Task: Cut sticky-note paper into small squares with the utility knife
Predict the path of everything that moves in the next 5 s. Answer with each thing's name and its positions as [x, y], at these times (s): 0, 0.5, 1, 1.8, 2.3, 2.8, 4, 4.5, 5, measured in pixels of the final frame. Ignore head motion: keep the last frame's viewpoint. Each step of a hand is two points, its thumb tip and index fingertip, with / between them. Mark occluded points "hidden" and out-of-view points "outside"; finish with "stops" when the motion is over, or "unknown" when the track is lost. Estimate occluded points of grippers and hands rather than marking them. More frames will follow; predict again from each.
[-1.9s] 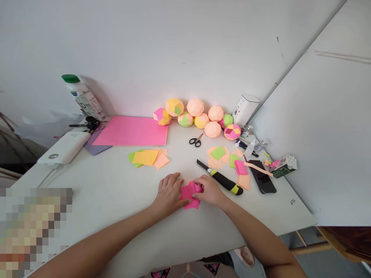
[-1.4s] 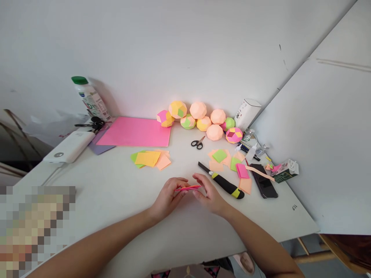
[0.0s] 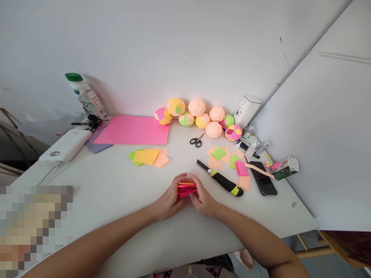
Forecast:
left hand: [187, 195]/[190, 178] [185, 195]/[189, 180] [182, 193]/[187, 184] [181, 191]/[187, 187] [181, 185]/[183, 184] [181, 186]/[188, 176] [180, 183]/[187, 179] [181, 184]/[186, 183] [184, 187]/[188, 181]
right hand: [190, 194]/[188, 173] [190, 192]/[185, 174] [189, 192]/[181, 181] [190, 191]/[184, 181] [189, 189]/[186, 175] [189, 189]/[188, 171] unknown

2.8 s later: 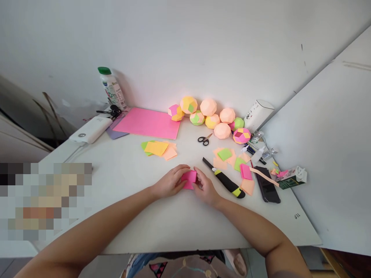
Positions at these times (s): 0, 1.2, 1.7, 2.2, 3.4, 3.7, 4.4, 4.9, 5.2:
black and yellow-green utility knife: [225, 179] [225, 179] [225, 179] [225, 179] [223, 182] [220, 189] [218, 192] [218, 194] [217, 195]
left hand: [185, 180]/[193, 171] [185, 177]/[191, 174] [185, 178]/[190, 178] [188, 181]/[192, 176] [186, 181]/[190, 174] [187, 177]/[189, 175] [186, 177]/[187, 178] [184, 178]/[186, 181] [185, 178]/[190, 177]

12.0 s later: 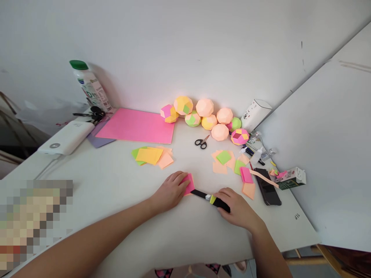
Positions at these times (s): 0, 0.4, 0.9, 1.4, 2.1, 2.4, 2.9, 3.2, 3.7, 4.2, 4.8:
left hand: [184, 188]/[190, 184] [184, 188]/[190, 184] [184, 188]/[190, 184] [184, 188]/[190, 184] [184, 188]/[191, 184] [185, 188]/[191, 184] [185, 188]/[190, 184] [185, 188]/[190, 184] [184, 189]/[190, 184] [184, 189]/[191, 185] [188, 198]/[193, 186]

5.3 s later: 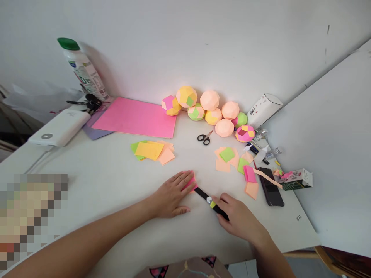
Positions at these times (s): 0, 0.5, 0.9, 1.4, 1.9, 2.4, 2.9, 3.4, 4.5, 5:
black and yellow-green utility knife: [219, 210] [218, 210] [216, 206] [215, 202] [212, 196] [210, 194] [206, 191] [215, 195] [218, 199] [218, 200]
right hand: [221, 214]/[210, 199] [221, 213]/[210, 198] [219, 211]/[210, 196] [218, 205]/[208, 192] [214, 200]/[206, 187] [211, 195]/[203, 182] [207, 193]/[200, 180] [217, 197]/[206, 187] [221, 204]/[207, 195] [222, 204]/[207, 196]

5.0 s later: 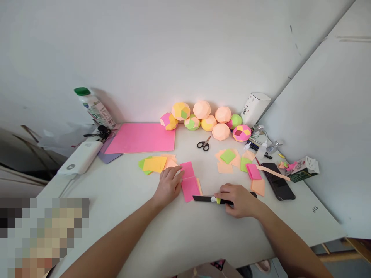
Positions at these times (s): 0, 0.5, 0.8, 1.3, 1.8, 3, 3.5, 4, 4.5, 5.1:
left hand: [177, 179]/[187, 171] [184, 187]/[189, 192] [183, 185]/[189, 191] [183, 184]/[189, 190] [183, 184]/[189, 190] [184, 187]/[190, 189] [183, 187]/[190, 189] [183, 187]/[190, 189] [186, 192]/[195, 189] [189, 195]/[195, 189]

